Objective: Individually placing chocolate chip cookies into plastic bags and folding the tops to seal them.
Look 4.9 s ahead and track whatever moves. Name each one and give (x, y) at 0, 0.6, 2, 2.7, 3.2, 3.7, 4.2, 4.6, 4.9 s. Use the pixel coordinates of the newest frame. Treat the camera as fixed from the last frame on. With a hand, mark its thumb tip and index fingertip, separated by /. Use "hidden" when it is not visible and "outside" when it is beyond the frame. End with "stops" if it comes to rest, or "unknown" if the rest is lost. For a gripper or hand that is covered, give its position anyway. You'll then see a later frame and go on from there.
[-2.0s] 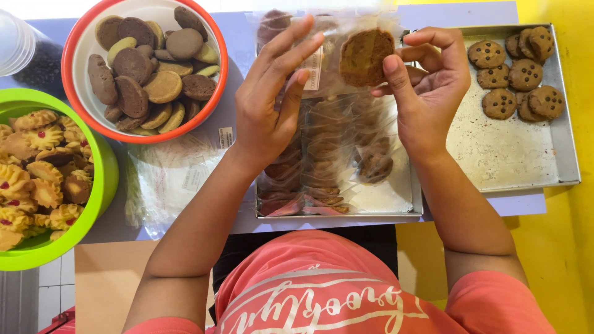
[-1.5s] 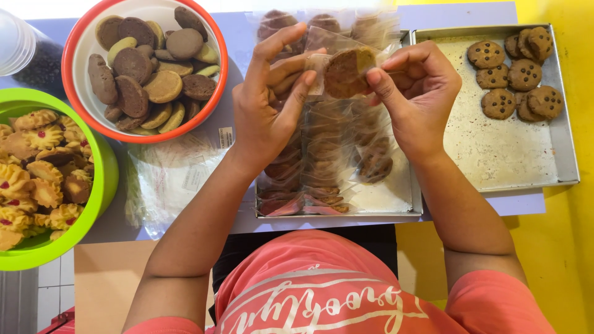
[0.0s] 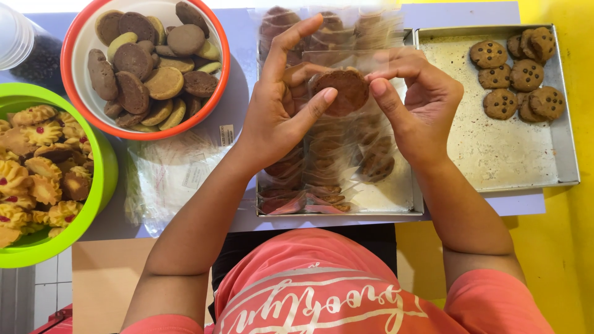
chocolate chip cookie: (341, 92) (331, 95) (346, 98) (411, 122) (380, 172) (377, 175) (380, 167) (378, 168) (375, 162)
small clear plastic bag: (345, 85) (347, 89) (348, 95) (409, 119) (380, 170) (378, 172) (382, 164) (380, 166) (377, 161)
left hand: (334, 91)/(315, 26) (330, 93)/(311, 24) (335, 94)/(339, 92) (292, 127)/(294, 107) (187, 175)/(187, 161) (203, 172)/(203, 159) (203, 172)/(202, 159) (214, 185)/(190, 152) (204, 187)/(168, 152)
right hand: (374, 80)/(374, 79) (555, 23)/(519, 32) (365, 97)/(382, 94) (445, 110)/(452, 107) (400, 167)/(403, 169) (371, 189)/(411, 141) (361, 177)/(396, 134) (369, 184)/(401, 134) (371, 189)/(409, 131)

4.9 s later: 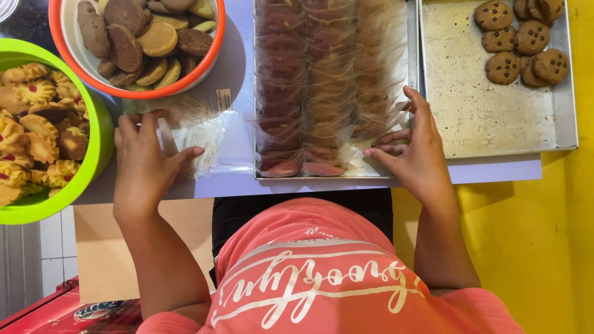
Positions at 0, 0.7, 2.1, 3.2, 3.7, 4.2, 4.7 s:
small clear plastic bag: hidden (184, 141) (325, 82) (335, 25) (325, 64) (296, 73) (188, 121)
small clear plastic bag: hidden hidden hidden (339, 12) outside (377, 4) hidden
left hand: (200, 150)/(163, 114) (184, 139)/(171, 136) (330, 50)/(308, 36) (309, 34)/outside (289, 41)/(296, 32) (263, 53)/(270, 56) (161, 125)/(159, 121)
right hand: (368, 152)/(407, 89) (430, 6)/outside (325, 52)/(329, 42) (366, 12)/(379, 9) outside (372, 48)/(381, 27) outside

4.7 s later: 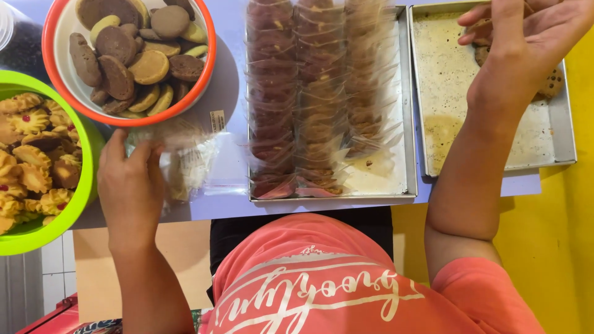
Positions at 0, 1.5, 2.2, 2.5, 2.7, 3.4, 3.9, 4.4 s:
small clear plastic bag: hidden (325, 87) (347, 44) (356, 51) (342, 48) (339, 46) (328, 53) (321, 49)
left hand: (154, 149)/(152, 145) (319, 83)/(315, 80) (309, 66)/(314, 32) (319, 77)/(316, 34) (313, 71)/(313, 17) (313, 79)/(319, 20) (324, 81)/(327, 41) (290, 46)/(299, 36)
right hand: outside (316, 128)/(319, 96) (365, 65)/(368, 60) (351, 85)/(358, 77) (357, 70)/(372, 75) (376, 58)/(330, 55) (384, 63)/(325, 73) (535, 61)/(570, 26)

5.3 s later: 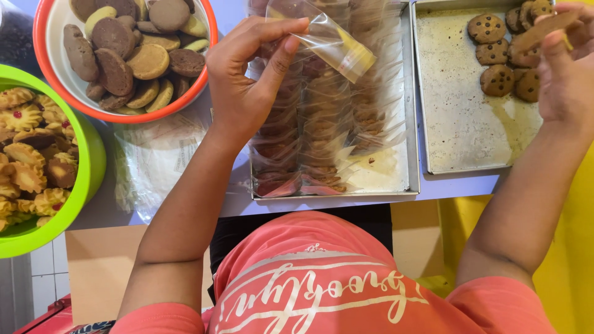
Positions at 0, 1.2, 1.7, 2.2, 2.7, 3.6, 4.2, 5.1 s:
small clear plastic bag: (322, 37) (318, 27) (329, 24) (337, 30) (347, 33) (345, 45) (347, 61) (332, 58)
chocolate chip cookie: (544, 32) hidden (423, 0) outside (391, 26) (368, 42) (352, 65) (328, 63)
left hand: (295, 38)/(303, 26) (290, 35)/(295, 13) (297, 42)/(291, 7) (300, 49)/(293, 9) (308, 54)/(303, 14) (324, 71)/(323, 30) (325, 75)/(317, 17) (330, 81)/(305, 9)
right hand: (546, 36)/(558, 14) outside (430, 8)/outside outside (409, 44)/(416, 28) (391, 50)/(413, 12) (375, 67)/(410, 4) (338, 100)/(365, 41)

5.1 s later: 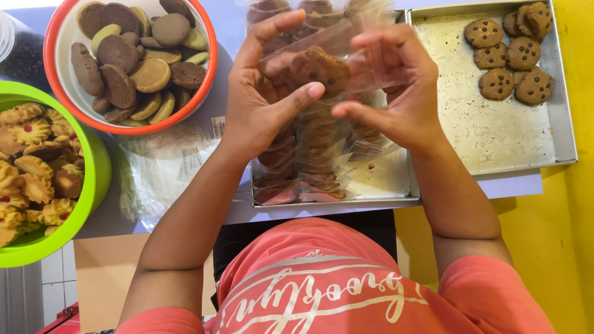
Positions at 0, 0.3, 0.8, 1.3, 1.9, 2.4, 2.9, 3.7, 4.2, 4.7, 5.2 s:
small clear plastic bag: (325, 67) (325, 78) (373, 84) (379, 166) (372, 163) stops
chocolate chip cookie: (320, 72) (328, 83) (375, 90) (375, 162) (369, 160) stops
small clear plastic bag: hidden hidden hidden hidden hidden hidden (182, 150) (255, 101) (334, 67) (326, 94) (293, 133)
left hand: (324, 89)/(299, 21) (326, 92)/(325, 62) (303, 76)/(319, 76) (198, 56)/(221, 49) (198, 178)/(185, 154) (197, 187)/(157, 153) (167, 161)/(167, 148) (227, 116)/(233, 102) (322, 85)/(315, 31) (329, 92)/(325, 51) (288, 124)/(281, 110)
right hand: (333, 107)/(357, 50) (356, 74)/(363, 69) (416, 81)/(426, 72) (395, 163)/(400, 163) (383, 173)/(399, 144) (402, 157)/(421, 128) (412, 144)/(430, 122) (447, 82)/(462, 58) (352, 60)/(375, 29) (332, 81)/(350, 53) (304, 116)/(312, 109)

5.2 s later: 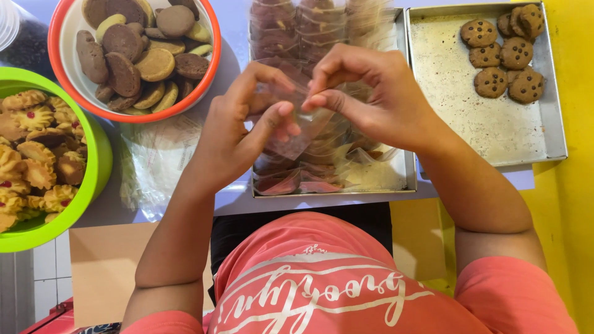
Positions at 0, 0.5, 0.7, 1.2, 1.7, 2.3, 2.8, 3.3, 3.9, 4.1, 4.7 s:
small clear plastic bag: (297, 116) (187, 148) (161, 163) (180, 176) (180, 175) (180, 174) (179, 176) (179, 178) (310, 72) (322, 56) (324, 53)
small white printed label: hidden hidden hidden hidden hidden hidden hidden hidden outside (373, 13) (326, 56)
left hand: (292, 107)/(286, 94) (182, 155)/(163, 155) (141, 161)/(129, 169) (170, 173)/(171, 182) (168, 172)/(169, 181) (168, 172)/(170, 181) (168, 173)/(169, 181) (164, 177)/(163, 181) (293, 68)/(290, 66) (332, 35)/(323, 38) (338, 55)/(317, 37)
right hand: (308, 100)/(316, 94) (205, 112)/(213, 109) (221, 116)/(224, 120) (218, 112)/(218, 117) (220, 111)/(220, 118) (224, 116)/(220, 123) (225, 125)/(221, 130) (213, 109)/(201, 112) outside (378, 17)/(394, 2) (329, 71)/(345, 52)

